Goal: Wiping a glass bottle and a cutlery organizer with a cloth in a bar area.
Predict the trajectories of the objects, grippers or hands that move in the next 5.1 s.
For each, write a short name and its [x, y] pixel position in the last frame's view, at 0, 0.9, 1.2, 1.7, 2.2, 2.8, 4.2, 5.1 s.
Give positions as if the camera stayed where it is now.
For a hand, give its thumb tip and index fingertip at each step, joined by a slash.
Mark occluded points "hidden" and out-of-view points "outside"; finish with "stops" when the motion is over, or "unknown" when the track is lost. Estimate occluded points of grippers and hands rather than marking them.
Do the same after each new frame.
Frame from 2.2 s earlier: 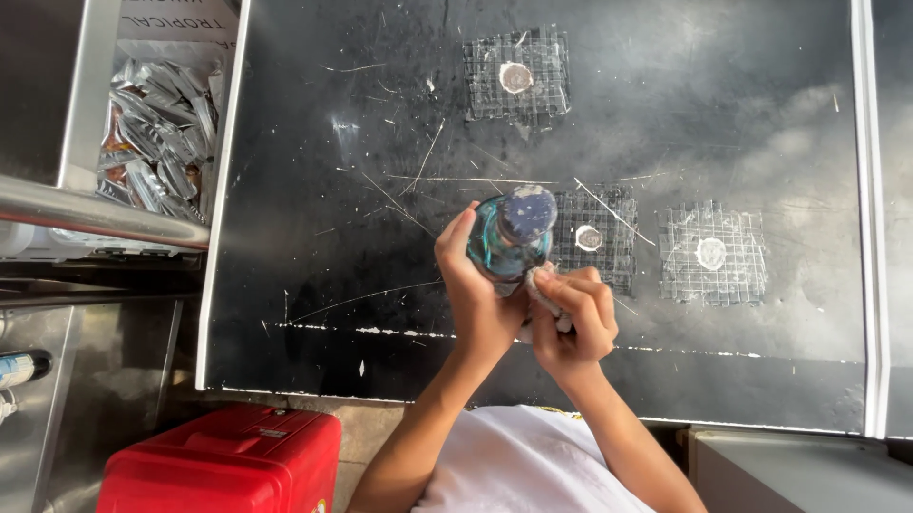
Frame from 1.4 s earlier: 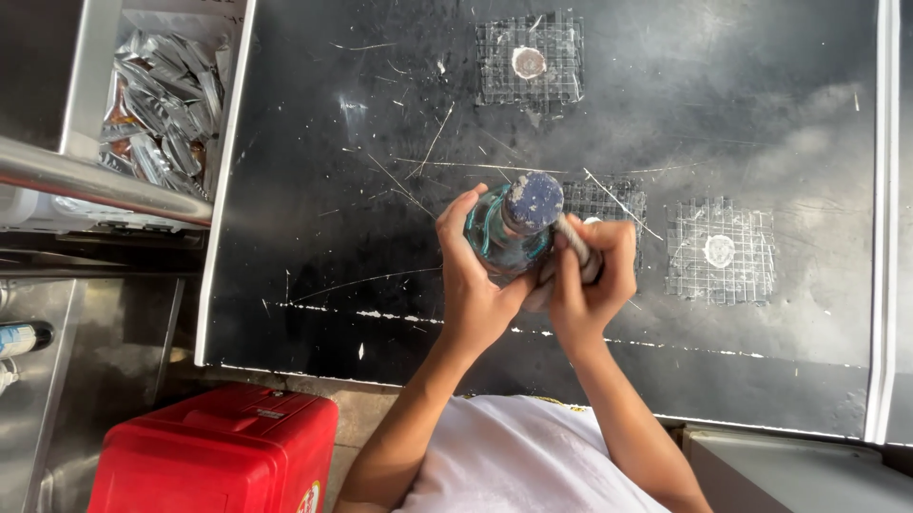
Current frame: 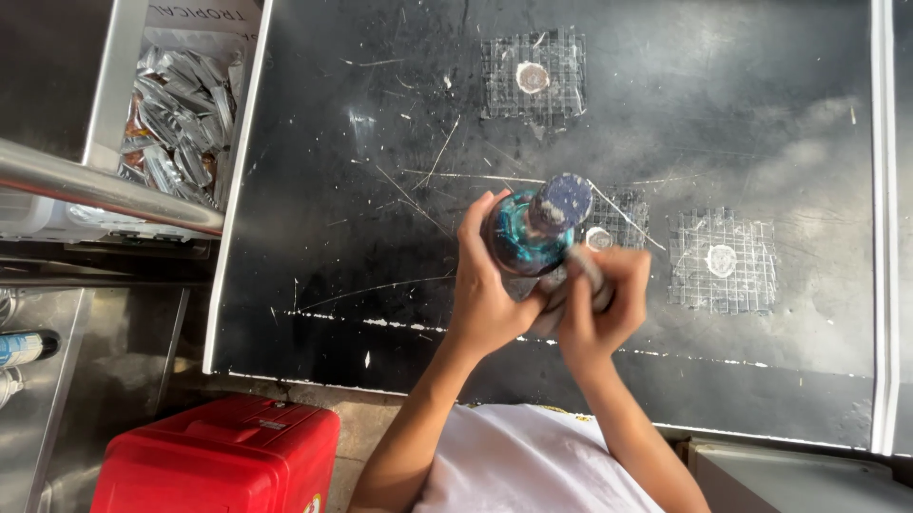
blue glass bottle: [531, 232] [534, 236] [521, 241] [514, 276] [505, 288] [511, 290] [494, 299] [511, 295]
gray cloth: [573, 285] [579, 287] [587, 281] [540, 240] [501, 304] [503, 278] [506, 266] [555, 278]
left hand: [544, 285]/[492, 196] [562, 275]/[501, 187] [562, 270]/[504, 207] [531, 253]/[516, 241] [477, 252]/[500, 267] [486, 258]/[500, 279] [486, 277]/[482, 248] [509, 298]/[504, 244]
right hand: [579, 259]/[584, 260] [574, 256]/[572, 255] [581, 247]/[587, 243] [533, 254]/[527, 217] [496, 310]/[485, 284] [497, 285]/[487, 277] [496, 261]/[502, 255] [557, 270]/[551, 271]

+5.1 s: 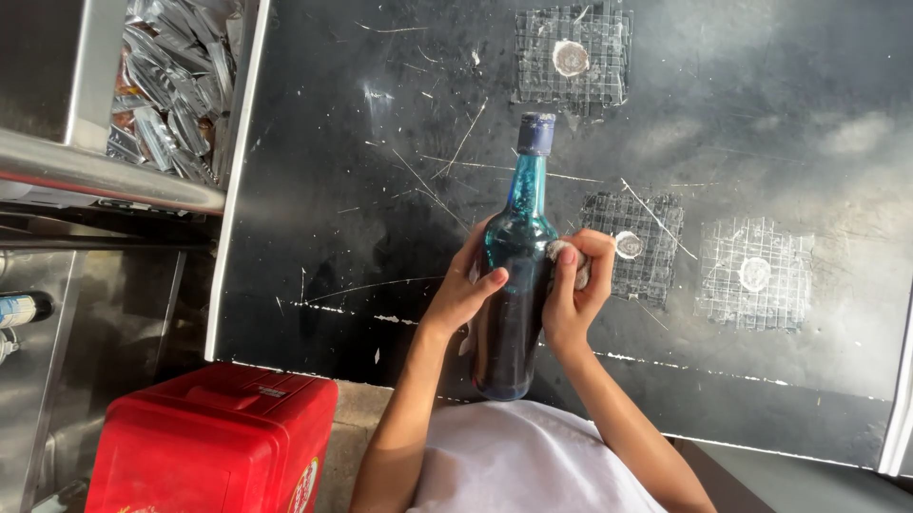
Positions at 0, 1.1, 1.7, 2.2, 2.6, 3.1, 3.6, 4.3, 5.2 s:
blue glass bottle: [515, 271] [470, 269] [490, 266] [473, 251] [471, 257] [474, 250] [474, 252] [466, 246] [473, 244]
gray cloth: [565, 256] [488, 324] [510, 269] [487, 308] [479, 286] [490, 227] [484, 233] [474, 289] [487, 236]
left hand: [514, 275]/[513, 213] [455, 262]/[468, 223] [491, 233]/[470, 212] [477, 235]/[462, 198] [439, 248]/[487, 216] [448, 225]/[460, 194] [458, 250]/[479, 219] [457, 239]/[449, 187] [450, 222]/[462, 191]
right hand: [569, 249]/[561, 248] [484, 341]/[485, 327] [500, 262]/[506, 254] [486, 317]/[485, 302] [476, 299]/[485, 291] [492, 228]/[493, 212] [486, 235]/[494, 228] [468, 299]/[481, 295] [491, 232]/[496, 225]

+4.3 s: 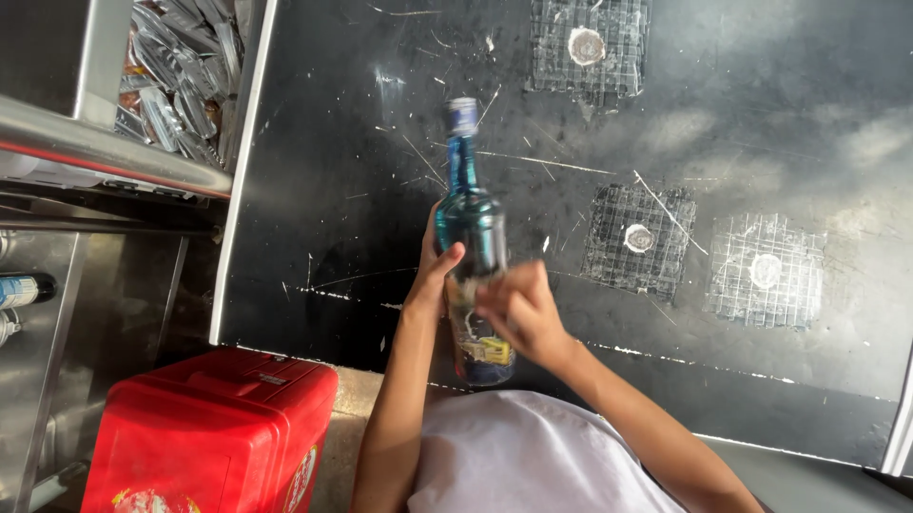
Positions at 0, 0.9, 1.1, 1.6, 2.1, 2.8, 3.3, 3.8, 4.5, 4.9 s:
blue glass bottle: [474, 254] [480, 251] [481, 257] [468, 258] [478, 246] [487, 250] [492, 246] [420, 319] outside outside
gray cloth: [482, 298] [495, 245] [497, 215] [504, 285] [482, 257] [490, 326] [506, 329] [480, 324] outside outside
left hand: [465, 247]/[457, 194] [458, 230]/[470, 198] [482, 240]/[477, 212] [469, 245]/[474, 198] [469, 208]/[459, 180] [512, 220]/[465, 199] [516, 221]/[469, 196] [466, 338]/[398, 267] outside outside
right hand: [476, 308]/[489, 303] [498, 241]/[503, 233] [498, 210]/[504, 207] [498, 294]/[513, 287] [476, 265]/[482, 256] [483, 331]/[485, 328] [493, 327]/[494, 324] [456, 322]/[458, 301] outside outside

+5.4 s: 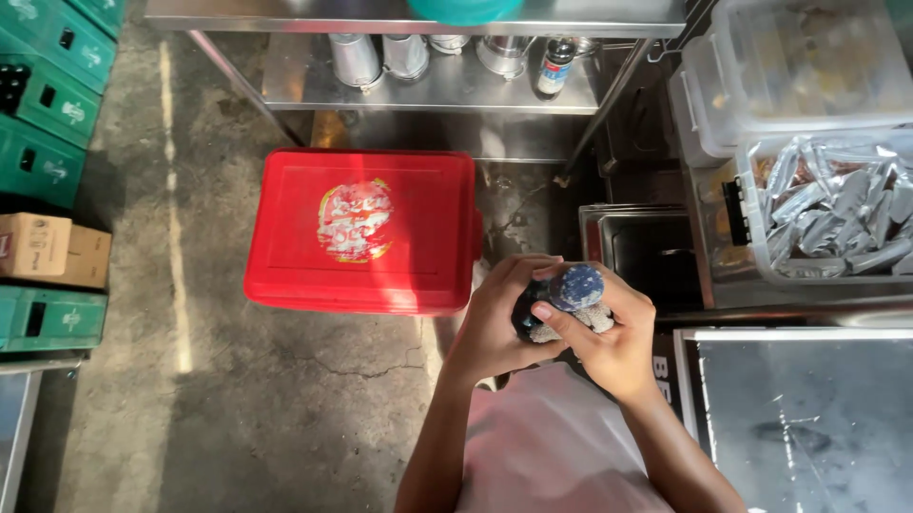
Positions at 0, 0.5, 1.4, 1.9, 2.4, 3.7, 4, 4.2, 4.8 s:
blue glass bottle: [551, 306] [559, 208] [584, 162] [577, 165] [566, 169] [582, 132] [576, 138] [576, 132] [570, 119]
gray cloth: [582, 322] [592, 212] [600, 169] [583, 176] [577, 173] [586, 155] [583, 161] [584, 156] [590, 127]
left hand: [565, 333]/[561, 278] [573, 232]/[576, 181] [592, 169]/[599, 147] [583, 172]/[587, 147] [574, 186]/[574, 156] [583, 149]/[586, 113] [574, 160]/[579, 121] [577, 157]/[579, 118] [577, 126]/[581, 111]
right hand: [530, 302]/[548, 305] [542, 207]/[556, 195] [568, 160]/[579, 151] [562, 168]/[575, 156] [557, 166]/[568, 155] [573, 150]/[589, 133] [573, 154]/[585, 139] [573, 148]/[585, 133] [581, 116]/[588, 107]

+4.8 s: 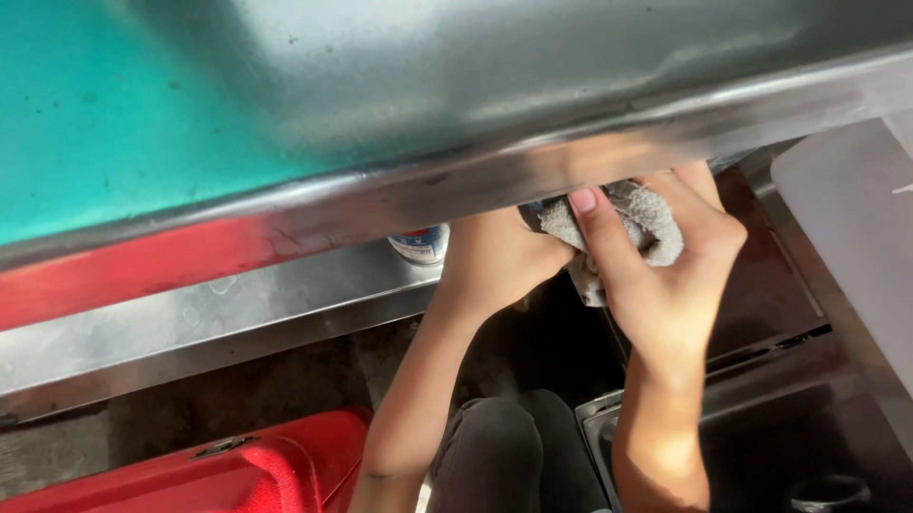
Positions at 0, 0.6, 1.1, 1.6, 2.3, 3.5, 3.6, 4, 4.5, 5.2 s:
blue glass bottle: [539, 214] [525, 224] [513, 231] hidden hidden hidden hidden hidden hidden hidden
gray cloth: [621, 231] [609, 219] [556, 236] [530, 258] [539, 357] hidden hidden [753, 149] [721, 204] [524, 249]
left hand: [567, 228]/[564, 179] [573, 214]/[562, 179] [492, 246]/[436, 233] [492, 253]/[484, 244] [482, 346]/[506, 316] unknown
right hand: [578, 202]/[594, 167] [566, 193]/[597, 158] [514, 220]/[584, 171] [509, 231]/[601, 190] [516, 341]/[518, 310] unknown

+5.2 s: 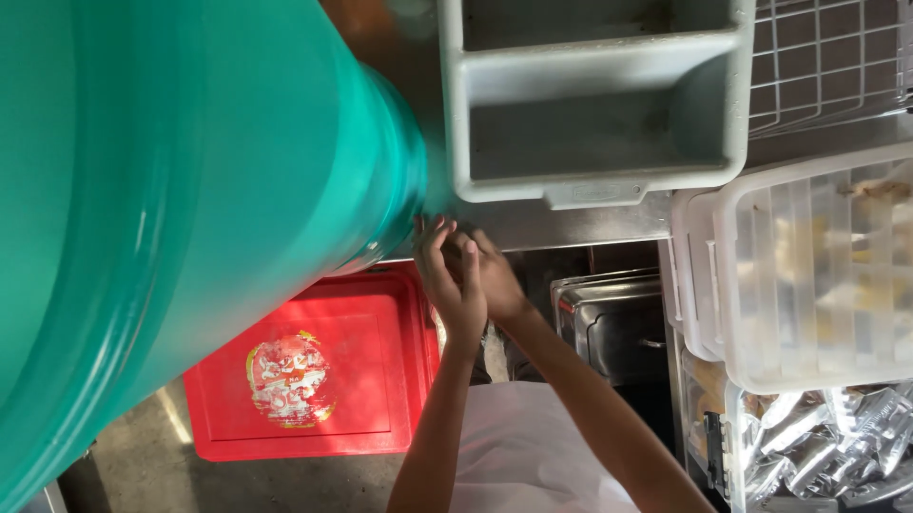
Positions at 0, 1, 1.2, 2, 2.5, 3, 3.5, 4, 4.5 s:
gray cloth: [456, 251] [598, 272] [581, 304] [579, 346] [574, 351] [569, 373] stops
gray plastic cutlery organizer: [596, 54] [570, 83] [571, 113] [574, 154] [570, 159] [571, 170] [562, 169] [564, 168] [570, 168]
left hand: [473, 242]/[455, 224] [546, 189]/[533, 216] [559, 223]/[526, 249] [554, 285]/[551, 298] [565, 294]/[537, 307] [545, 331]/[551, 330] [537, 330]/[546, 328] [550, 342]/[556, 312] [555, 322]/[537, 316]
right hand: [442, 274]/[441, 256] [587, 277]/[593, 267] [579, 293]/[584, 279] [569, 348]/[573, 331] [567, 353]/[573, 336] [566, 381]/[571, 360] [559, 373]/[564, 355] [557, 363]/[560, 354] [560, 360]/[563, 345]

